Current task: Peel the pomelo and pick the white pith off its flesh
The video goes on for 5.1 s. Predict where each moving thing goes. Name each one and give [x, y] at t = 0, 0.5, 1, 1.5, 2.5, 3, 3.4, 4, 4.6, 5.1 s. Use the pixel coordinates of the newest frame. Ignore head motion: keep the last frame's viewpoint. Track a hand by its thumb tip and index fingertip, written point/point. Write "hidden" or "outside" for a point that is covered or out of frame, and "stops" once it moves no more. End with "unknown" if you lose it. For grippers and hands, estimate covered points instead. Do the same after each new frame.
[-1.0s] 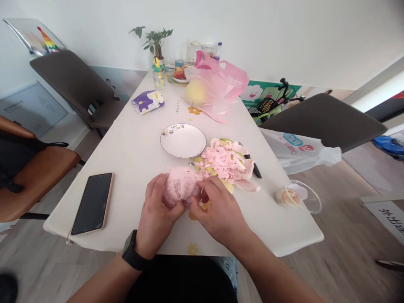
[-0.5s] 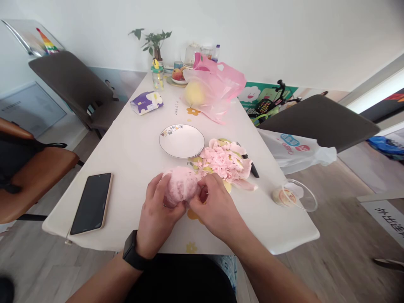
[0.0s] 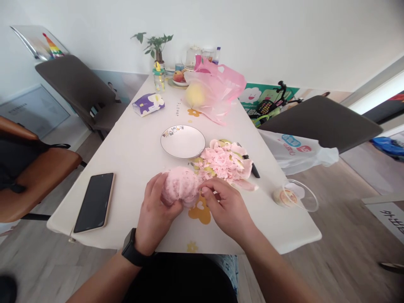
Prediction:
peeled pink pomelo: [181, 186] [180, 186] [178, 186] [179, 187] [178, 188] [173, 186] [175, 185] [172, 187] [178, 188] [177, 188]
left hand: [175, 197]/[169, 174] [173, 198]/[167, 174] [170, 196]/[164, 173] [171, 199]/[167, 174] [170, 200]/[166, 175] [164, 193]/[160, 169] [181, 196]/[165, 167] [175, 197]/[161, 170] [182, 203]/[174, 173] [181, 202]/[172, 173]
right hand: [204, 189]/[200, 192] [199, 191]/[202, 199] [205, 186]/[199, 188] [198, 194]/[200, 196] [200, 191]/[203, 198] [191, 189]/[196, 189] [189, 185]/[192, 190] [217, 167]/[214, 170] [192, 191]/[198, 190] [194, 189]/[194, 190]

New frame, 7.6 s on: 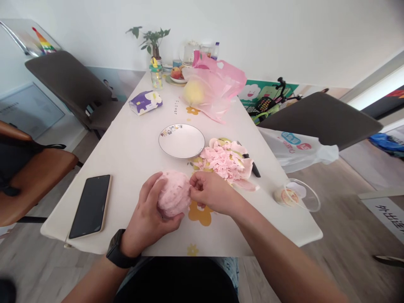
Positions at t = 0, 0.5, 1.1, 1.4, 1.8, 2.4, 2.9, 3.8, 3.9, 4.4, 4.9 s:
peeled pink pomelo: [174, 193] [174, 192] [170, 191] [169, 190] [172, 186] [169, 183] [172, 175] stops
left hand: [175, 210]/[167, 180] [174, 207]/[166, 180] [170, 206]/[159, 176] [165, 205]/[160, 173] [175, 200]/[165, 168] [171, 194]/[164, 165] [174, 182]/[165, 157] [174, 186]/[166, 159] stops
right hand: [192, 194]/[193, 191] [194, 193]/[195, 188] [196, 186]/[190, 184] [208, 174]/[200, 175] [181, 190]/[189, 190] [185, 189]/[191, 189] [185, 178]/[192, 181] [188, 182]/[191, 177] [187, 181]/[191, 177] [189, 179]/[192, 178] [193, 178]/[193, 179]

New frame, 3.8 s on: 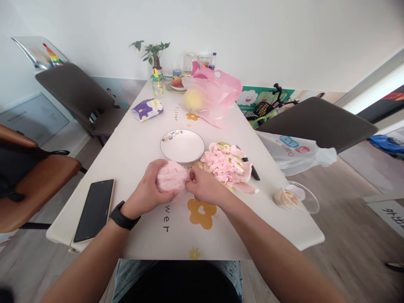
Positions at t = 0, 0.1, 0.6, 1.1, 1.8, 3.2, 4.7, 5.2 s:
left hand: [175, 189]/[168, 163] [174, 189]/[166, 163] [174, 190]/[167, 163] [172, 190]/[165, 162] [168, 183]/[162, 161] [174, 188]/[167, 163] [177, 196]/[171, 166] [177, 196]/[172, 166]
right hand: [188, 185]/[192, 181] [188, 184]/[192, 180] [189, 183]/[192, 181] [193, 181]/[193, 182] [215, 164]/[211, 167] [189, 178]/[192, 184] [193, 181]/[193, 184] [193, 179]/[193, 184]

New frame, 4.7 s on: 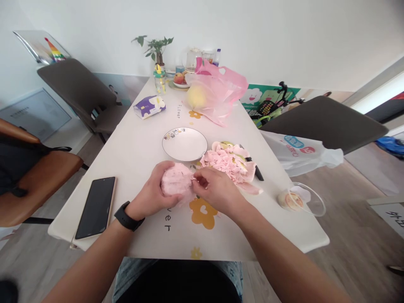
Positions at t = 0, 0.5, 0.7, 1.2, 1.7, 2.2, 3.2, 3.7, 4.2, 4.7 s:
left hand: [179, 195]/[174, 164] [179, 195]/[174, 165] [179, 196]/[175, 165] [178, 196]/[174, 165] [178, 197]/[174, 165] [174, 197]/[174, 165] [176, 187]/[175, 159] [179, 190]/[177, 162] stops
right hand: [195, 180]/[196, 183] [196, 178]/[196, 183] [198, 178]/[198, 185] [201, 177]/[199, 181] [207, 171]/[205, 177] [221, 166]/[212, 162] [191, 183]/[194, 182] [186, 180]/[194, 180] [191, 185]/[198, 182] [196, 182]/[198, 183]

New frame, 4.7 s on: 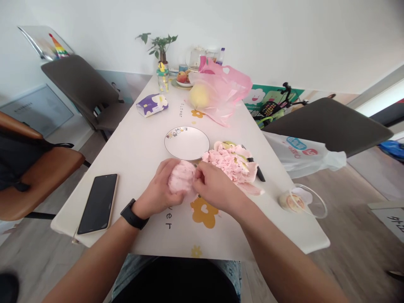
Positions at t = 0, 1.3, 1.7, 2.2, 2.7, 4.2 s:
right hand: [199, 181]/[201, 182] [197, 179]/[202, 185] [201, 177]/[203, 181] [221, 169]/[216, 170] [198, 181]/[202, 183] [202, 181]/[203, 185]

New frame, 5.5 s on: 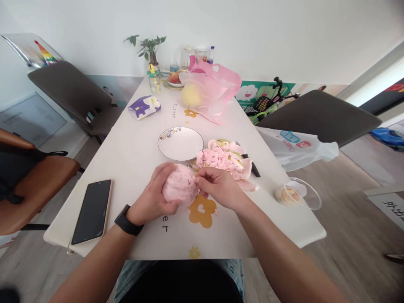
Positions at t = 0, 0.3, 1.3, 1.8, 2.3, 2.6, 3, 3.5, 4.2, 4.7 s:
peeled pink pomelo: [180, 184] [179, 184] [174, 182] [173, 182] [172, 180] [171, 179] [171, 179] [171, 179] [173, 177] [178, 178]
left hand: [180, 199]/[178, 167] [180, 198]/[177, 167] [171, 190]/[168, 162] [170, 189]/[168, 161] [168, 188]/[168, 161] [166, 184]/[166, 159] [164, 182]/[166, 159] [164, 183]/[166, 160] [170, 181]/[164, 158] [180, 187]/[170, 162]
right hand: [196, 179]/[197, 184] [196, 176]/[195, 179] [198, 188]/[191, 184] [196, 183]/[192, 184] [193, 184]/[188, 185] [190, 180]/[187, 183] [193, 178]/[188, 178] [191, 182]/[192, 186] [208, 176]/[200, 177] [192, 187]/[194, 186]

